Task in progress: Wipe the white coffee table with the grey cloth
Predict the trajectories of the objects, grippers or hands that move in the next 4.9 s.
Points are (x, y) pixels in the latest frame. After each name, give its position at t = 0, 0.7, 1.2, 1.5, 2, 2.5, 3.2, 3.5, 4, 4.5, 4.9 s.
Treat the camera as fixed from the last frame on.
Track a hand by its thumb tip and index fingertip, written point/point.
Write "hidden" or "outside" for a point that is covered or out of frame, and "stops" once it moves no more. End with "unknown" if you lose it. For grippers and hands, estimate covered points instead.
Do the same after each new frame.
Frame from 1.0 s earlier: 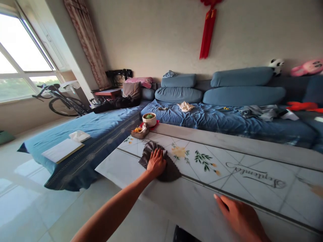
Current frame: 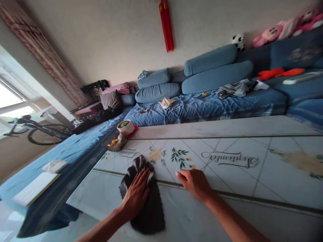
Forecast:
grey cloth: (142, 195) (168, 155) (173, 142) (165, 160) (171, 140) (155, 202) (171, 132) (159, 175) (157, 148) (156, 159) (152, 193)
left hand: (147, 183)/(151, 168) (172, 154)/(174, 145) (176, 141)/(178, 134) (170, 159)/(174, 149) (175, 140)/(177, 133) (159, 195)/(165, 177) (175, 130)/(174, 126) (161, 172)/(165, 158) (160, 144)/(161, 137) (158, 156)/(160, 147) (153, 183)/(158, 168)
right hand: (177, 171)/(184, 183) (177, 170)/(184, 182) (177, 168)/(182, 180) (176, 168)/(183, 180) (175, 170)/(181, 180) (176, 167)/(181, 179) (176, 169)/(180, 180) (176, 167)/(181, 178) (174, 168)/(179, 178) (176, 166)/(181, 178) (175, 164)/(179, 174)

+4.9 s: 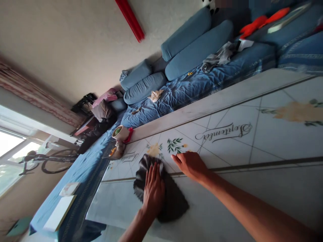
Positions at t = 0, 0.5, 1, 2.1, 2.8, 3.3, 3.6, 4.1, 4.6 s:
grey cloth: (158, 188) (164, 159) (163, 161) (165, 221) (164, 216) (164, 166) (161, 196) (159, 189) (165, 149)
left hand: (158, 178)/(159, 163) (166, 161)/(167, 147) (165, 154)/(164, 156) (160, 202)/(164, 199) (159, 198)/(163, 194) (162, 159)/(162, 159) (157, 181)/(160, 181) (155, 179)/(158, 176) (162, 144)/(163, 143)
right hand: (172, 155)/(179, 163) (174, 148)/(182, 161) (172, 148)/(179, 161) (172, 151)/(182, 164) (171, 153)/(180, 166) (175, 148)/(186, 160) (169, 155)/(179, 167) (172, 150)/(184, 161) (172, 151)/(182, 162)

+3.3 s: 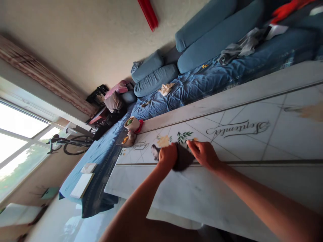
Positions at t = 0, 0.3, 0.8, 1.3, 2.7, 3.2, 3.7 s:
grey cloth: (174, 156) (170, 181) (169, 176) (175, 141) hidden (186, 120) (174, 177)
left hand: (172, 150)/(172, 150) (167, 168)/(169, 169) (165, 167)/(168, 165) (173, 136)/(173, 136) unknown
right hand: (187, 140)/(196, 152) (182, 146)/(189, 158) (185, 141)/(195, 153) (184, 142)/(192, 154) (191, 143)/(194, 155) (189, 143)/(194, 154) (196, 167)/(205, 166)

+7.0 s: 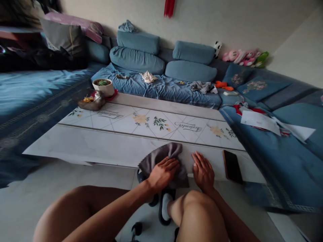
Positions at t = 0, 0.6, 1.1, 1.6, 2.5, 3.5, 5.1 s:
grey cloth: (165, 165) (156, 159) (155, 160) (152, 160) (102, 136) (142, 115) (167, 131)
left hand: (174, 172)/(180, 165) (163, 169)/(173, 162) (162, 169)/(171, 162) (158, 170)/(169, 163) (111, 131)/(112, 126) (150, 110)/(147, 107) unknown
right hand: (195, 165)/(193, 153) (195, 165)/(193, 153) (194, 164)/(193, 153) (194, 164)/(193, 152) (194, 164)/(193, 153) (194, 166)/(195, 154) (157, 136)/(159, 130)

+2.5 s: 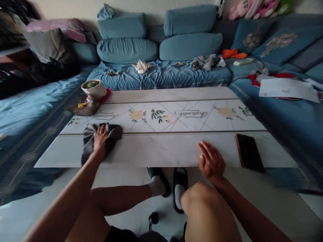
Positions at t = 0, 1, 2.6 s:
grey cloth: (101, 140) (139, 110) (166, 124)
left hand: (109, 134)/(110, 128) (146, 104)/(143, 101) unknown
right hand: (201, 155)/(198, 143) (201, 157)/(200, 145) (156, 131)/(158, 123)

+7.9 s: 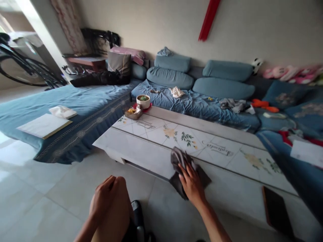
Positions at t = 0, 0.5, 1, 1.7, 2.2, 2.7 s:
grey cloth: (188, 172) (169, 145) (207, 161) (204, 175) (167, 151) (197, 147)
left hand: (117, 179)/(113, 189) (123, 169)/(120, 177) (120, 170)/(117, 177) (118, 177)/(113, 187) (123, 173)/(118, 181) (122, 167)/(117, 176)
right hand: (181, 174)/(179, 163) (164, 146)/(163, 138) (198, 158)/(198, 147) (193, 174)/(192, 163) (162, 151)/(162, 144) (190, 145)/(191, 141)

